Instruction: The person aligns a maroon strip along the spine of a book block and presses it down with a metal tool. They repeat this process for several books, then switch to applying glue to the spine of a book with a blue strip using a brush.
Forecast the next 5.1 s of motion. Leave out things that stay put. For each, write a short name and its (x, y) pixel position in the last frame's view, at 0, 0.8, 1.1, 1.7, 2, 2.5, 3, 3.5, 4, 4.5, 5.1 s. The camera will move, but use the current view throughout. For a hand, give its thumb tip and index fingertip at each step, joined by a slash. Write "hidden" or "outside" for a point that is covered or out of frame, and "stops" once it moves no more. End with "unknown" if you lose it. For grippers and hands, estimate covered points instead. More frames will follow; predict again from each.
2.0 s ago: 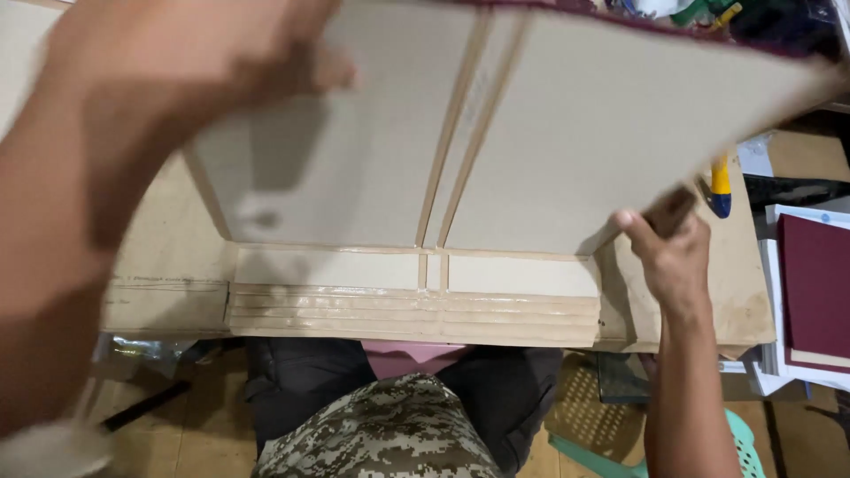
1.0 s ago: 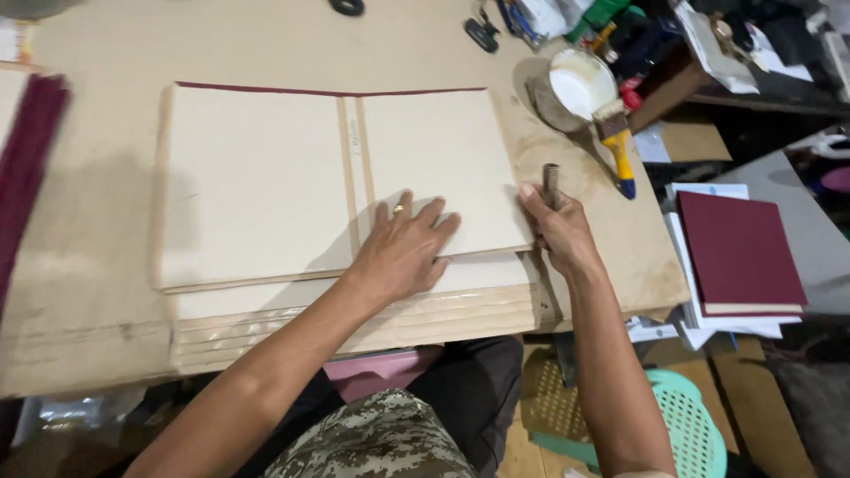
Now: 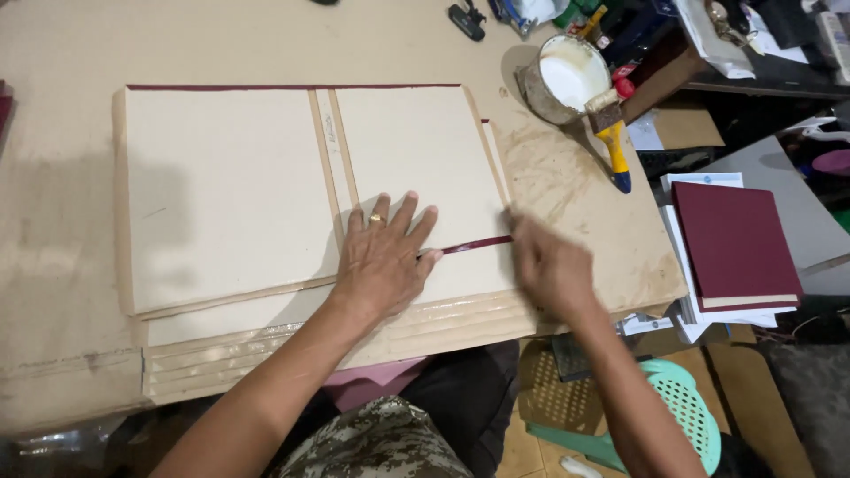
maroon-edged book cover: (336, 175) (340, 173) (342, 179) (342, 176) (339, 175) (337, 179) (327, 185) (325, 178) (318, 186) (318, 185) (336, 177)
flat brown folding tool: (513, 220) (483, 230) (468, 220) (404, 241) (381, 270) (382, 225) (319, 277) (281, 277) (279, 251) (261, 265) (338, 249)
left hand: (437, 250)/(431, 217) (420, 268)/(416, 220) (400, 254)/(413, 225) (364, 265)/(369, 223) (356, 262)/(366, 222) (309, 279)/(317, 231) (237, 306)/(240, 245) (243, 295)/(254, 244) (171, 317)/(194, 260) (162, 319)/(181, 256) (164, 313)/(185, 256)
right hand: (513, 234)/(510, 224) (486, 251)/(492, 258) (462, 239)/(464, 231) (404, 261)/(406, 238) (385, 290)/(382, 261) (377, 249)/(381, 224) (321, 303)/(327, 291) (283, 302)/(281, 270) (284, 273)/(283, 246) (278, 296)/(262, 257) (338, 279)/(341, 248)

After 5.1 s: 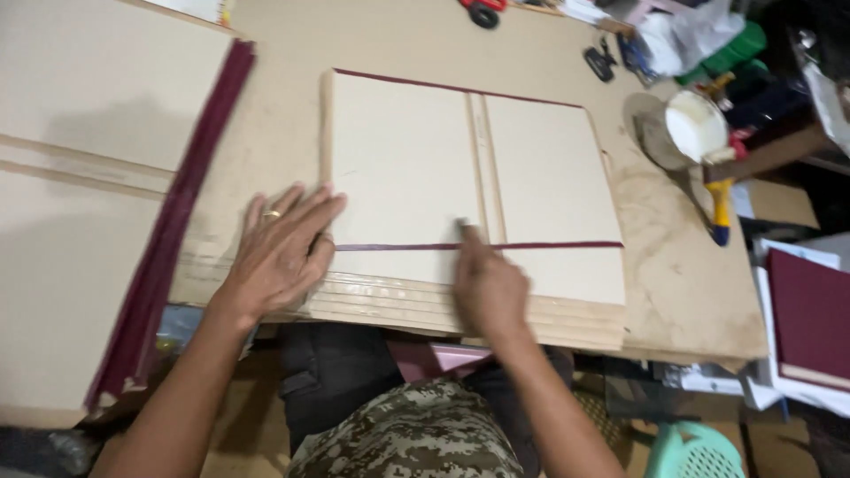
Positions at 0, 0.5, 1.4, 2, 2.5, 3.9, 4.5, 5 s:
maroon-edged book cover: (485, 166) (485, 164) (493, 164) (490, 165) (492, 167) (62, 177) (55, 155) (37, 154)
flat brown folding tool: (464, 228) (486, 217) (626, 237) (526, 242) (538, 241) (653, 237) (648, 239) (653, 244)
left hand: (325, 244)/(345, 204) (456, 285)/(470, 257) (499, 279)/(504, 256) (502, 280)/(502, 250) (506, 278)/(502, 243) outside outside outside
right hand: (461, 252)/(462, 229) (479, 230)/(484, 217) (617, 250)/(625, 243) (521, 260)/(522, 242) (537, 252)/(529, 245) (651, 242)/(648, 270) (646, 245)/(639, 266) (643, 249)/(642, 244)

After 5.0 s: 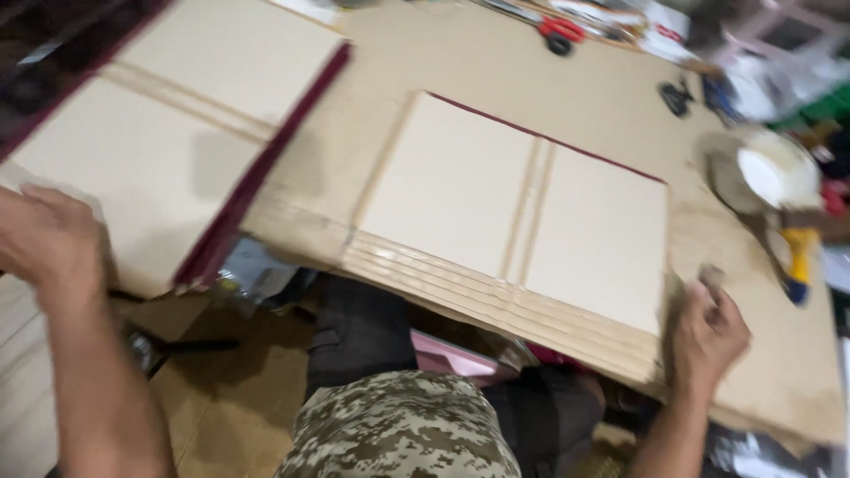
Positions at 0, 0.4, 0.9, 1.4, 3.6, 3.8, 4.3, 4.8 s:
maroon-edged book cover: (186, 104) (250, 112) stops
maroon-edged book cover: (530, 210) (530, 210) (531, 214) (544, 194) (522, 163) (512, 185) (520, 176) (519, 177)
flat brown folding tool: (711, 281) (744, 305) (728, 299) (722, 259) (703, 242) (695, 240) (665, 309) (679, 260)
left hand: (47, 185)/(29, 203) (470, 202)/(496, 128) (490, 171)/(492, 119) (501, 116)/(504, 69) (528, 276)/(574, 192) (547, 276)/(583, 240) (588, 271)/(591, 229) (587, 255)/(588, 227)
right hand: (697, 284)/(699, 281) (722, 297)/(716, 321) (711, 291)/(701, 284) (676, 262)/(718, 276) (671, 232)/(683, 256) (661, 232)/(662, 250) (663, 326)/(661, 322) (665, 272)/(665, 269)

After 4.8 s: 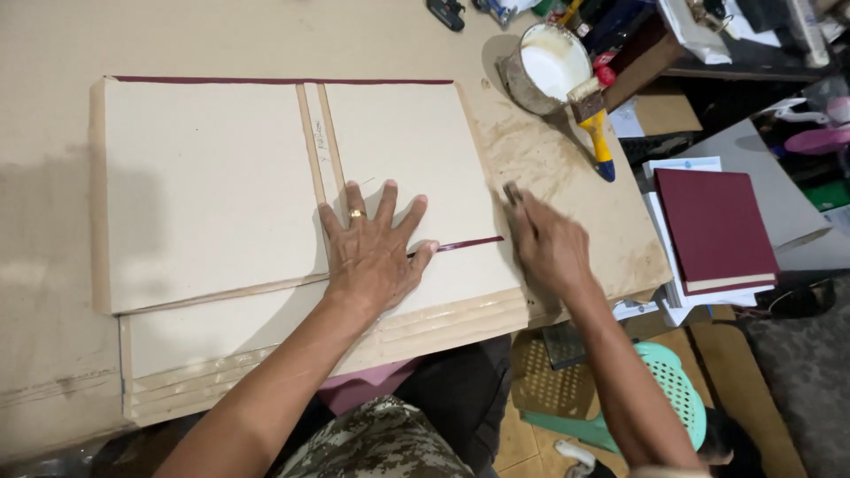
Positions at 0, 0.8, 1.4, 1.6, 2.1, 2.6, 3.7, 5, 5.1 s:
maroon-edged book cover: (325, 173) (336, 166) (345, 167) stops
flat brown folding tool: (513, 198) (450, 229) (412, 211) (368, 268) (356, 229) (300, 277) (238, 261) (376, 266) (368, 239)
left hand: (429, 243)/(419, 204) (396, 246)/(405, 213) (346, 266)/(355, 225) (343, 261)/(355, 222) (296, 275)/(308, 233) (207, 313)/(204, 252) (147, 318)/(162, 254) (336, 311)/(351, 274) (336, 311)/(353, 274)
right hand: (506, 217)/(505, 209) (456, 251)/(456, 236) (414, 240)/(413, 222) (396, 288)/(389, 261) (353, 263)/(357, 246) (313, 297)/(320, 279) (264, 293)/(242, 252) (370, 288)/(378, 268) (366, 267)/(369, 251)

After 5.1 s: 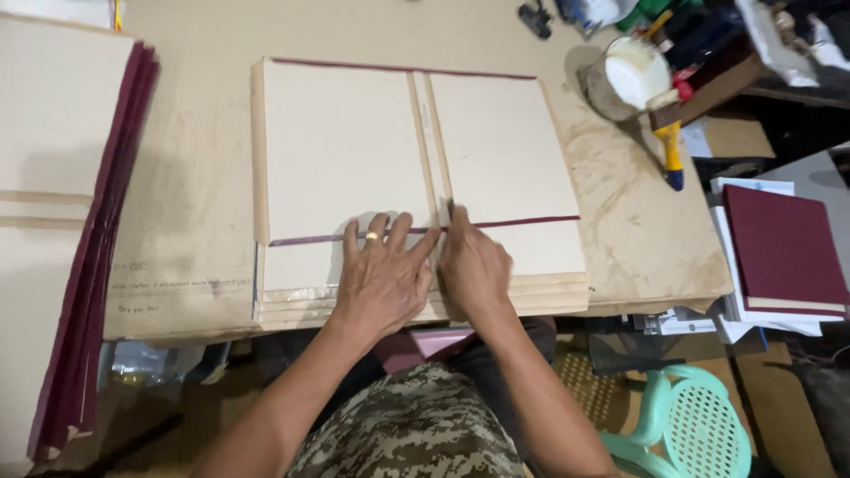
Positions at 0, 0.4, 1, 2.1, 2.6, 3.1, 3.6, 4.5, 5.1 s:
maroon-edged book cover: (45, 208) (45, 208) (45, 208) (121, 170) (32, 219) stops
maroon-edged book cover: (432, 146) (424, 145) (426, 148) (434, 194) (434, 194) hidden hidden hidden hidden
flat brown folding tool: (452, 210) (578, 211) (587, 202) (646, 214) (628, 210) hidden hidden (632, 228) (632, 228)
yellow and blue glue brush: (669, 137) (669, 137) (669, 137) (669, 137) (669, 137) (669, 137) (661, 138) (699, 46) (705, 78)
left hand: (420, 265)/(434, 238) (440, 264)/(451, 227) (441, 256)/(449, 221) outside unknown
right hand: (449, 232)/(449, 222) (566, 228)/(568, 215) (583, 214)/(586, 207) (638, 218)/(628, 235) (623, 215)/(625, 209) (635, 169)/(630, 169) (683, 137)/(662, 139) (683, 44)/(692, 55) (680, 83)/(691, 89)

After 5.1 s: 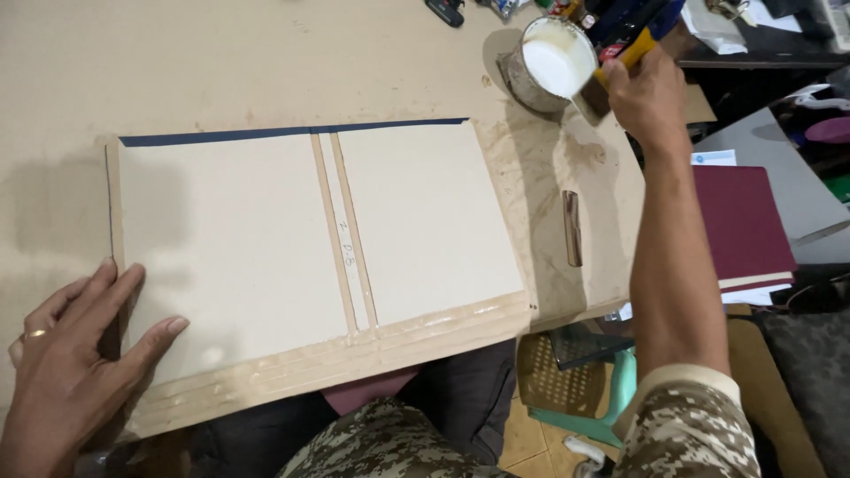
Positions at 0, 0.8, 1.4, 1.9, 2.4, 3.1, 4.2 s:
yellow and blue glue brush: (632, 56) (516, 334) (448, 355) (567, 345) (570, 301) (411, 366) (278, 405)
left hand: (179, 317)/(139, 269) (348, 316)/(361, 300) (346, 315)/(355, 300) (343, 314)/(351, 297) (322, 318)/(350, 298) (300, 304)/(320, 249) (280, 314)/(275, 238)
right hand: (607, 63)/(621, 67) (481, 331)/(494, 319) (433, 350)/(437, 343) (541, 337)/(549, 328) (556, 304)/(560, 297) (392, 363)/(399, 349) (272, 407)/(276, 383)

